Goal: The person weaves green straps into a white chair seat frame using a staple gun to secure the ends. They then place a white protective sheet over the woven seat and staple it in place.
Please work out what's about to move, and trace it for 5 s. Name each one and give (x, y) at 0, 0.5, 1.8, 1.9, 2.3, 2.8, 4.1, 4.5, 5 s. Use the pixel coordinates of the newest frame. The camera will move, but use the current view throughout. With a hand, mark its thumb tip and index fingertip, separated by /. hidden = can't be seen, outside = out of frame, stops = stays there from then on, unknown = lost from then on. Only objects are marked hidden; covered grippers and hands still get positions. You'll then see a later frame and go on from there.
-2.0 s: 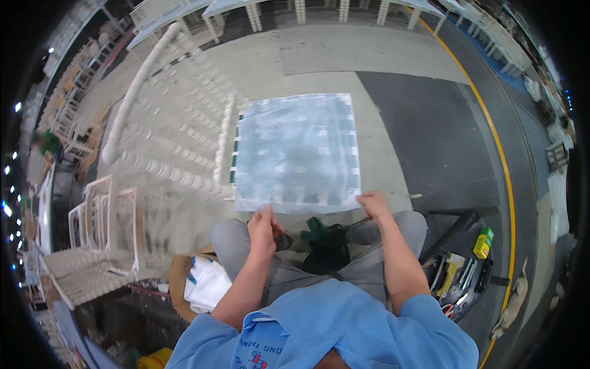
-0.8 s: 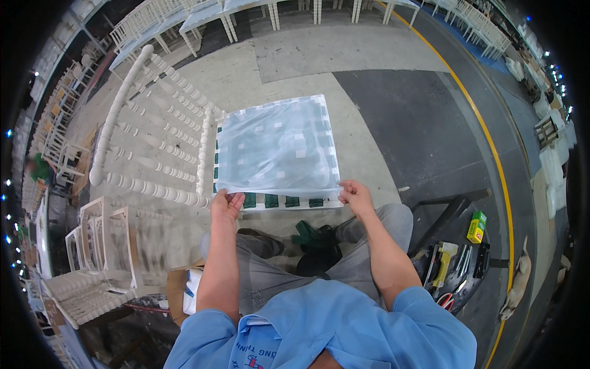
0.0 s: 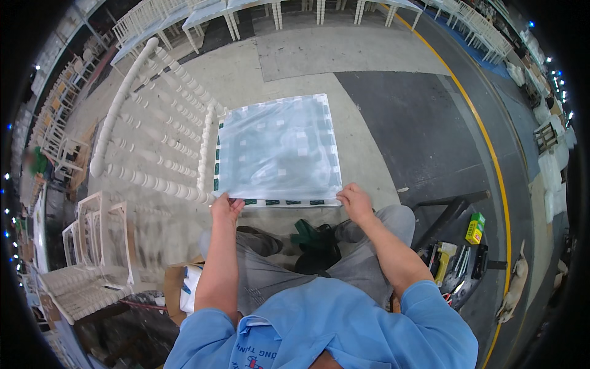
yellow pneumatic staple gun: (442, 260) (442, 260) (442, 260) (442, 260) (442, 260) (441, 266) (351, 197) (352, 196) (368, 194)
left hand: (225, 189)/(230, 191) (332, 201)/(330, 192) (334, 201)/(334, 200) (334, 203)/(334, 201) (332, 217)/(341, 203) (331, 218)/(340, 202) (324, 221)/(328, 202) (267, 204)/(259, 206) (258, 189)/(257, 196)
right hand: (339, 196)/(339, 194) (340, 197)/(339, 195) (342, 202)/(342, 198) (342, 202)/(342, 199) (350, 210)/(349, 202) (438, 266)/(445, 265) (360, 212)/(347, 193) (360, 211)/(347, 192) (372, 216)/(367, 187)

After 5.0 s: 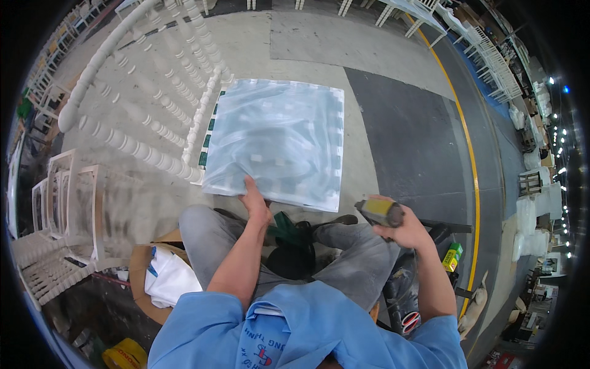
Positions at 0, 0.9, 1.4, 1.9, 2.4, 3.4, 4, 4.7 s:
white translucent fabric sheet: (277, 142) (321, 149) (314, 145) stops
white spindle-back chair with green webbing: (212, 125) (296, 93) stops
yellow pneumatic staple gun: (380, 213) (372, 215) (290, 189) (277, 184) (293, 179) (353, 187) (341, 182) (278, 154)
left hand: (248, 174)/(243, 180) (276, 171)/(266, 180) (275, 177)/(271, 180) (276, 178)/(271, 180) (271, 151)/(263, 161) (256, 126)/(257, 129) (264, 147)/(263, 151) (265, 150)/(262, 153)
right hand: (373, 234)/(373, 201) (367, 238)/(364, 200) (307, 206)/(287, 181) (299, 197)/(276, 180) (312, 197)/(292, 170) (355, 211)/(348, 177) (346, 206)/(338, 174) (298, 174)/(278, 153)

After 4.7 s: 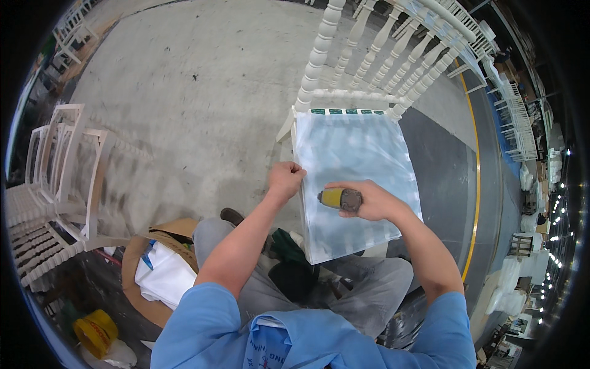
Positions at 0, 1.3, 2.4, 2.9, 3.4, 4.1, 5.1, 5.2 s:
yellow pneumatic staple gun: (340, 199) (367, 187) (331, 155) (319, 151) (330, 143) (324, 148) (369, 166) (367, 170)
left hand: (306, 172)/(302, 174) (304, 128)/(294, 137) (303, 133)/(299, 135) (304, 135)/(302, 135) (303, 134)/(300, 133) (305, 151)/(299, 154) (301, 129)/(299, 134) (300, 130)/(298, 134)
right hand: (344, 216)/(329, 187) (364, 206)/(354, 173) (336, 176)/(319, 150) (328, 171)/(309, 148) (336, 164)/(318, 140) (330, 169)/(314, 146) (366, 144)/(367, 136) (342, 133)/(336, 124)

